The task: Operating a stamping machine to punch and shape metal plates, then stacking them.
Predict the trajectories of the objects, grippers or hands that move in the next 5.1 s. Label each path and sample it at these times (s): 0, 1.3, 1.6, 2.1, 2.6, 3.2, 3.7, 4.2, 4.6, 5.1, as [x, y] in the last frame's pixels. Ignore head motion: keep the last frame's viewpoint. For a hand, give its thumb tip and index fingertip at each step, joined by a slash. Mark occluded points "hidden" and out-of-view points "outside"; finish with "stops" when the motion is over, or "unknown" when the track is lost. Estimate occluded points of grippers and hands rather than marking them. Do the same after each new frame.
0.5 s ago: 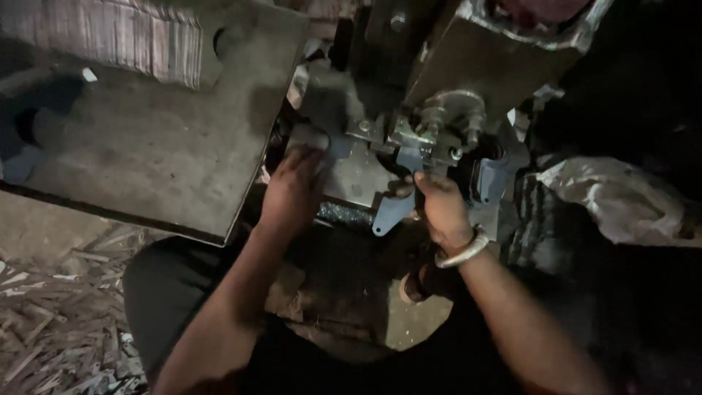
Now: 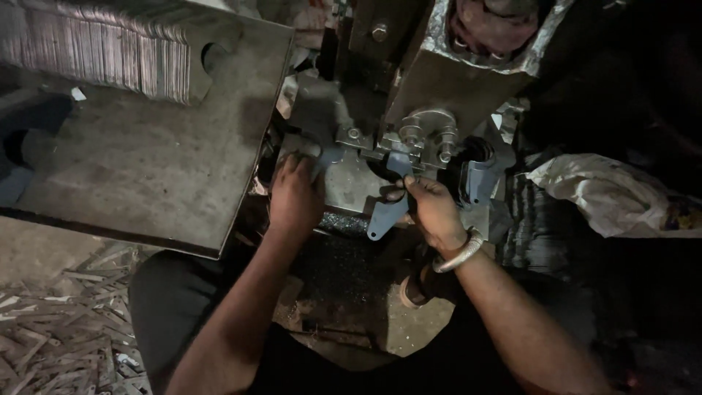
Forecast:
stack of blue-gray stamped metal plates: [479, 176] [479, 176] [479, 176] [418, 189] [433, 182] [462, 168] [457, 164] [456, 169] stops
left hand: [320, 176]/[312, 160] [388, 219]/[396, 197] [444, 213]/[450, 182] [400, 176]/[411, 154] [430, 163]/[425, 146] [443, 175]/[446, 125] [438, 150]/[438, 125] [442, 152]/[449, 136] [444, 155]/[445, 140] [442, 157]/[440, 139]
right hand: [408, 176]/[395, 186] [559, 135]/[562, 138] [493, 153]/[489, 161] [477, 157]/[477, 145] [476, 157]/[476, 157] [478, 143]/[479, 135] [474, 137]/[462, 135] [457, 147]/[465, 136] [441, 161]/[459, 136] [441, 163]/[454, 143]

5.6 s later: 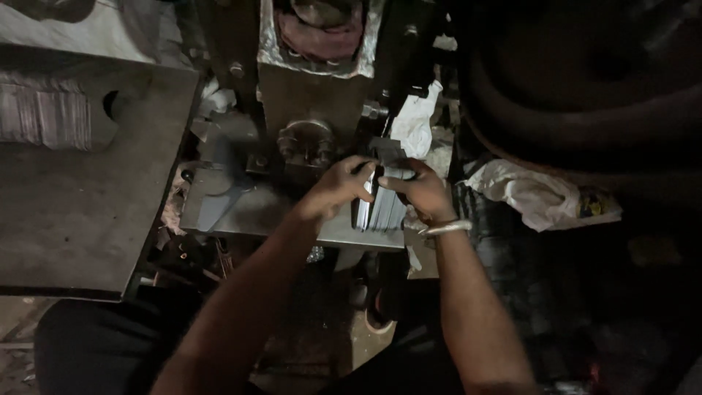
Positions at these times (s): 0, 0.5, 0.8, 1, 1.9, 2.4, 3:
stack of blue-gray stamped metal plates: [383, 192] [380, 190] [382, 190] [381, 191] [379, 184] [389, 208] [395, 203]
left hand: [376, 173]/[373, 164] [378, 175]/[375, 166] [376, 173]/[376, 163] [378, 179]/[376, 165] [339, 180]/[350, 167] [324, 331]/[319, 299] [308, 306]/[321, 298]
right hand: [379, 181]/[400, 161] [372, 183]/[386, 161] [383, 181]/[391, 163] [385, 182]/[391, 173] [363, 178]/[396, 186] [373, 181]/[408, 181] [380, 177]/[411, 171]

